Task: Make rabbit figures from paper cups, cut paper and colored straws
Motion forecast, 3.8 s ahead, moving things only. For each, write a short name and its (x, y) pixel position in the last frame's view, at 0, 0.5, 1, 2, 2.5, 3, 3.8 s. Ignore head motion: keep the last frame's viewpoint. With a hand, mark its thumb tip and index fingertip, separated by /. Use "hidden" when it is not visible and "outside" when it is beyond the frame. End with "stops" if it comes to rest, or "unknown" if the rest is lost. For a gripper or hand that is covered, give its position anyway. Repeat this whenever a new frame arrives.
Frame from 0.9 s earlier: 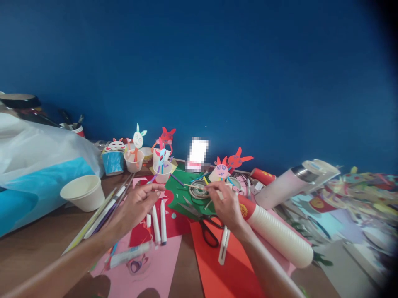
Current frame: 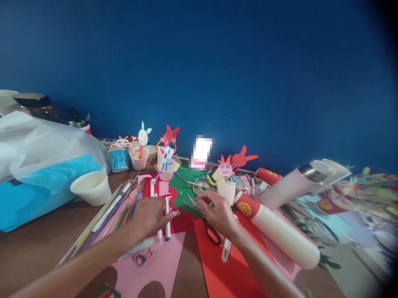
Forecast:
white marker pen: (167, 219) (166, 209) (162, 188) (147, 172) (146, 175) (152, 185) (157, 198)
blue marker cap: (138, 205) (138, 205) (138, 205) (138, 205) (161, 196) (185, 186) (182, 195)
left hand: (177, 211)/(163, 216) (171, 200)/(166, 208) (166, 188)/(165, 187) (151, 176)/(150, 172) (150, 179)/(153, 173) (158, 186)/(161, 184) (165, 199)/(168, 202)
right hand: (201, 200)/(197, 202) (197, 209)/(196, 213) (198, 204)/(197, 211) (182, 206)/(180, 210) (130, 208)/(143, 202) (186, 192)/(185, 190) (187, 197)/(186, 194)

